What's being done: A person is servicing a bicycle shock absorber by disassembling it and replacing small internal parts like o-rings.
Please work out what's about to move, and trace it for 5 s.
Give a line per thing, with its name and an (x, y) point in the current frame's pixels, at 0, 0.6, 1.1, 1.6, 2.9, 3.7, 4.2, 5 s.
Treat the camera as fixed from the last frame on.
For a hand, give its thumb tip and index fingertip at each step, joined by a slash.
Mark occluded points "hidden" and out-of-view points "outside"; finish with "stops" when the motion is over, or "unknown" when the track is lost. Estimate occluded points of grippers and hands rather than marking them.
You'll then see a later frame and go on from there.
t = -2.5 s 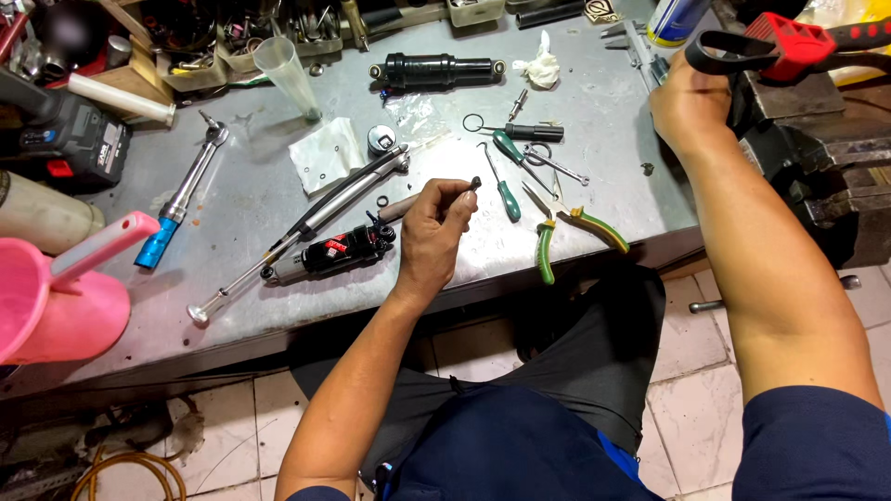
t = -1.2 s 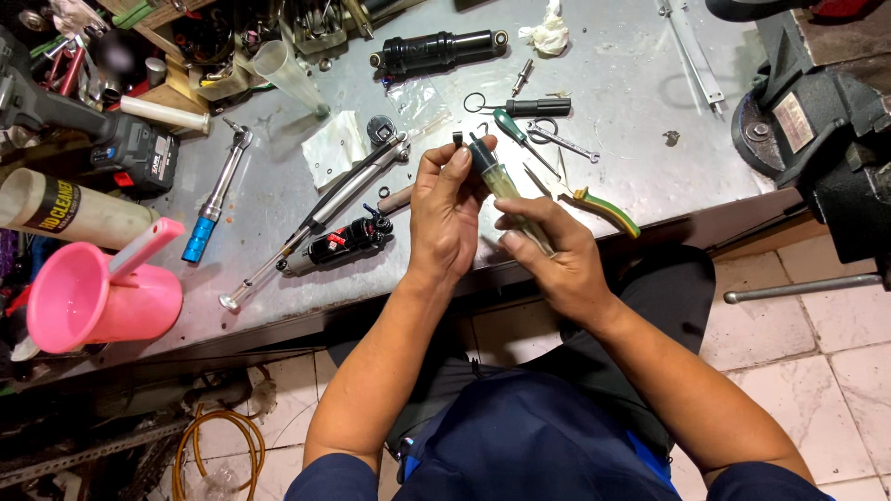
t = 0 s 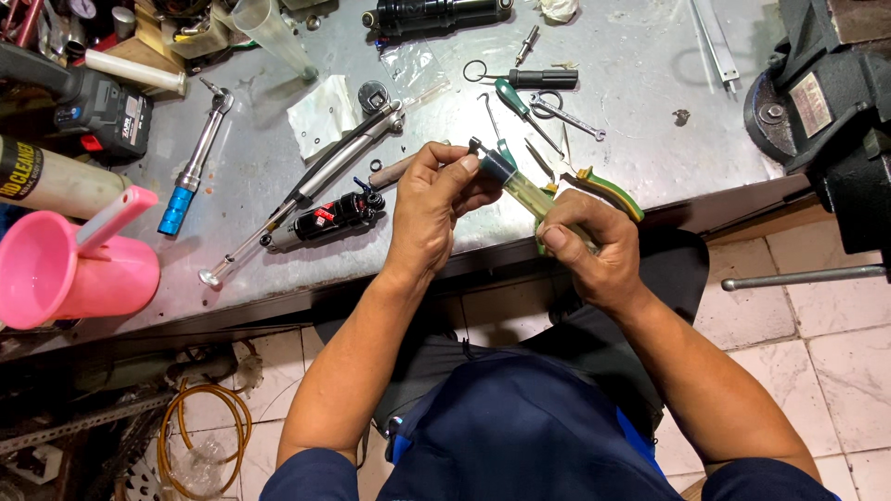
small black valve stem: (473, 146) (477, 148) (481, 149) (483, 151) (482, 157) (483, 155) (434, 167) (441, 181)
syringe of yellow lubricant: (530, 195) (531, 193) (533, 197) (537, 203) (539, 202) (544, 202) (619, 90) (615, 80)
green-handled straight pick: (517, 104) (517, 104) (517, 104) (517, 104) (517, 104) (517, 104) (517, 104) (506, 83)
left hand: (474, 157)/(468, 154) (475, 161)/(470, 159) (477, 161)/(474, 158) (479, 163)/(478, 159) (472, 167)/(489, 173) (473, 165)/(491, 173) (431, 179)/(434, 179) (435, 195)/(438, 189)
right hand: (543, 229)/(542, 241) (544, 226)/(543, 238) (546, 225)/(548, 239) (555, 230)/(554, 244) (561, 227)/(559, 239) (562, 226)/(560, 238) (624, 109)/(625, 76) (510, 90)/(533, 88)

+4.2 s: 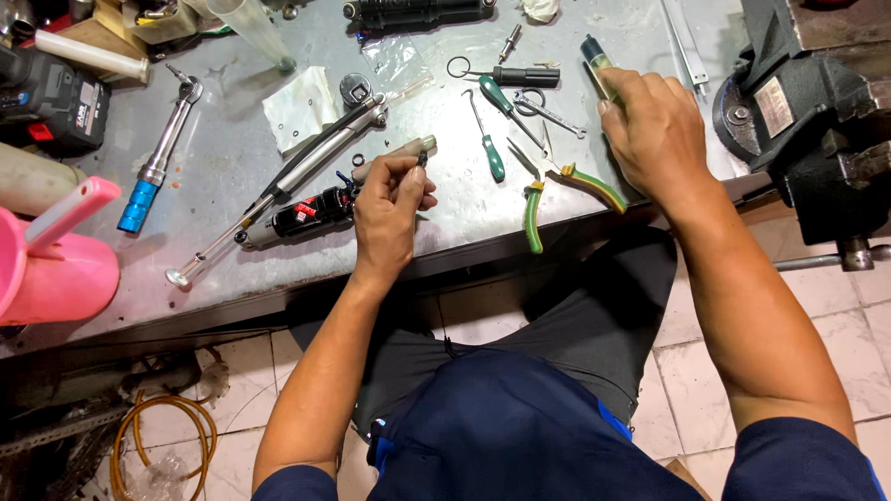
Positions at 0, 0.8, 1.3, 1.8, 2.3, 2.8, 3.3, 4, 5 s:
green-handled straight pick: (501, 102) (487, 78) (507, 134) (484, 200) (476, 201) (481, 203) (485, 202) (501, 205) (494, 205)
left hand: (419, 171)/(421, 171) (422, 187)/(425, 182) (421, 183)/(417, 195) (424, 182)/(418, 190) (427, 183)/(421, 191) (425, 183)/(419, 192) (426, 182)/(420, 190) (405, 177)/(425, 190) (414, 181)/(429, 194)
right hand: (604, 106)/(605, 74) (494, 85)/(516, 84) (508, 141)/(513, 118) (498, 210)/(491, 195) (488, 206)/(480, 195) (490, 206)/(482, 197) (487, 206)/(483, 192) (503, 205)/(501, 189) (493, 206)/(492, 192)

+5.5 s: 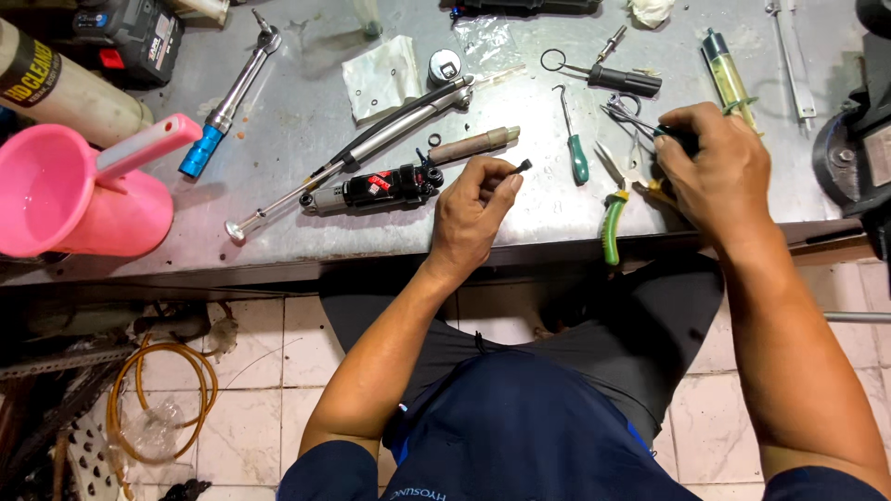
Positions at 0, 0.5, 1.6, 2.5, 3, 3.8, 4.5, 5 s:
small black valve stem: (522, 167) (517, 170) (511, 191) (484, 165) (484, 172) hidden hidden hidden
black shock absorber with red label and blue lever: (379, 188) (379, 188) (391, 179) (437, 183) (442, 187) (444, 195) (447, 205) (453, 205)
left hand: (515, 180)/(512, 177) (514, 179)/(503, 176) (416, 196)/(400, 152) (444, 203)/(426, 141) (454, 210)/(432, 145) (450, 209)/(439, 152) (470, 223)/(431, 162) (473, 225)/(438, 165)
right hand: (661, 140)/(670, 124) (540, 183)/(544, 164) (512, 199)/(516, 192) (490, 168)/(485, 157) (487, 171)/(484, 156) (491, 185)/(481, 173) (492, 189)/(483, 179) (500, 194)/(492, 186)

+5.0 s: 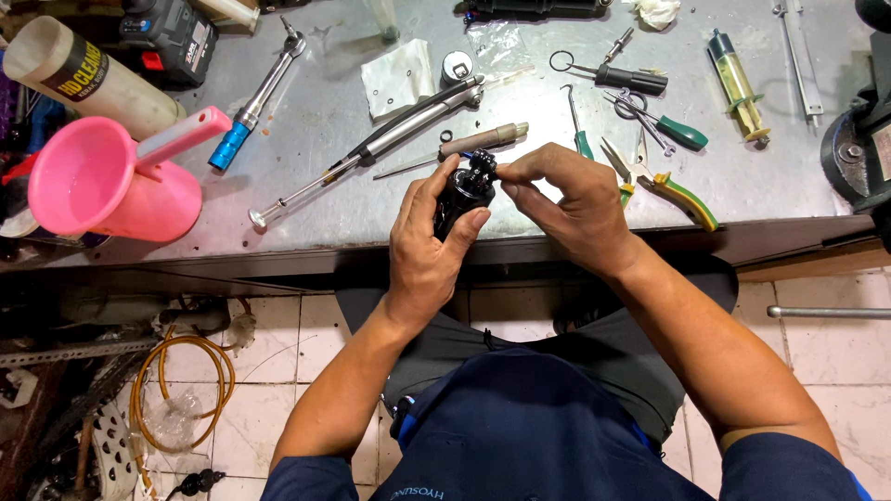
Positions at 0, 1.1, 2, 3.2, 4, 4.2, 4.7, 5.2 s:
black shock absorber with red label and blue lever: (465, 193) (476, 181) (475, 225) (476, 235) (472, 248) (472, 255) (474, 260) (475, 261)
left hand: (484, 211)/(452, 154) (480, 206)/(463, 148) (488, 251)/(462, 188) (486, 257)/(465, 200) (483, 276)/(461, 217) (487, 282)/(463, 222) (487, 290)/(465, 230) (488, 291)/(465, 233)
right hand: (510, 182)/(502, 174) (516, 181)/(507, 166) (515, 220)/(506, 206) (511, 230)/(503, 223) (506, 253)/(500, 245) (510, 255)/(500, 246) (518, 262)/(500, 259) (516, 259)/(503, 259)

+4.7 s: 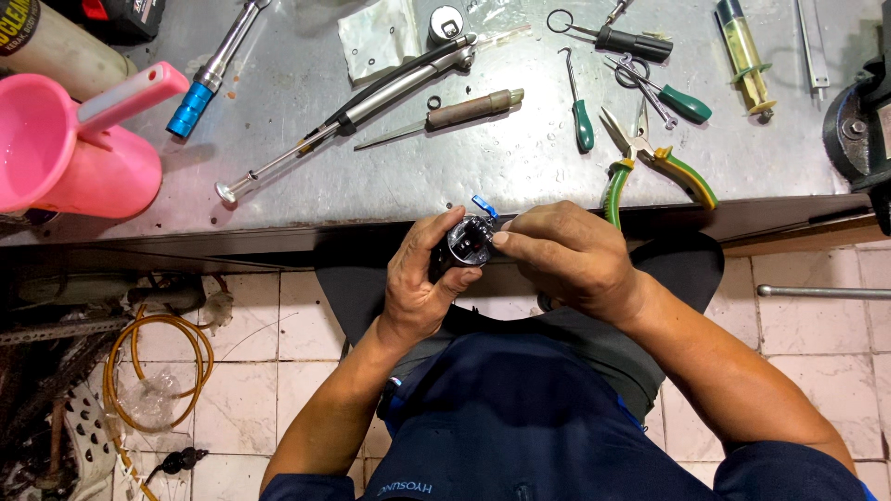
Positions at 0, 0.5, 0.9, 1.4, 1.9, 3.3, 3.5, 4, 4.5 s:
small black valve stem: hidden hidden (479, 234) (428, 232) (422, 219) (494, 233) (492, 233) (488, 233) (485, 258)
black shock absorber with red label and blue lever: (466, 241) (467, 242) (446, 244) (398, 243) (388, 225) (460, 244) (461, 244) (453, 248) (455, 276)
left hand: (480, 273)/(457, 208) (481, 274)/(457, 211) (455, 271)/(435, 214) (400, 259)/(389, 217) (392, 244)/(382, 197) (476, 269)/(448, 215) (475, 267)/(450, 215) (472, 272)/(446, 224) (467, 295)/(455, 276)
right hand: (514, 243)/(496, 240) (512, 241)/(498, 241) (507, 231)/(504, 223) (471, 92)/(487, 87) (482, 83)/(486, 65) (530, 235)/(519, 221) (513, 252)/(493, 230) (521, 242)/(501, 233) (499, 254)/(497, 252)

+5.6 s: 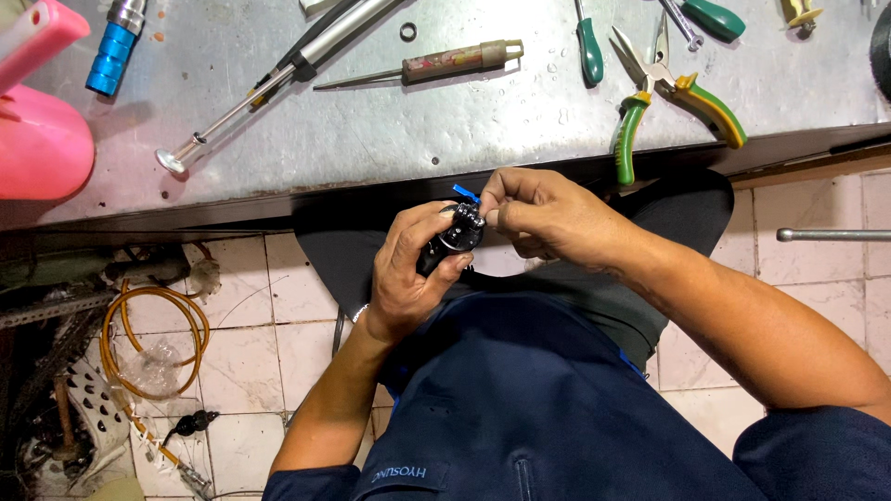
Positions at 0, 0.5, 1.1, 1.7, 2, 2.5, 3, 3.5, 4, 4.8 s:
small black valve stem: hidden hidden hidden (491, 228) (494, 228) (494, 226) (477, 194) (461, 165) (442, 119) hidden
black shock absorber with red label and blue lever: (454, 234) (447, 231) (456, 235) (457, 234) (457, 232) (458, 232) (453, 228) (424, 198) (412, 97) (418, 95)
left hand: (467, 254)/(450, 215) (454, 252)/(435, 208) (466, 265)/(447, 217) (467, 263)/(447, 219) (466, 262)/(444, 218) (466, 261)/(449, 218) (463, 250)/(442, 206) (421, 196)/(402, 151) (413, 111)/(421, 64) (456, 112)/(432, 50)
right hand: (488, 219)/(490, 221) (487, 215)/(471, 207) (495, 231)/(484, 229) (498, 229)/(497, 222) (495, 229)/(494, 218) (496, 226)/(495, 216) (499, 225)/(483, 211) (534, 159)/(533, 134) (585, 78)/(551, 62) outside

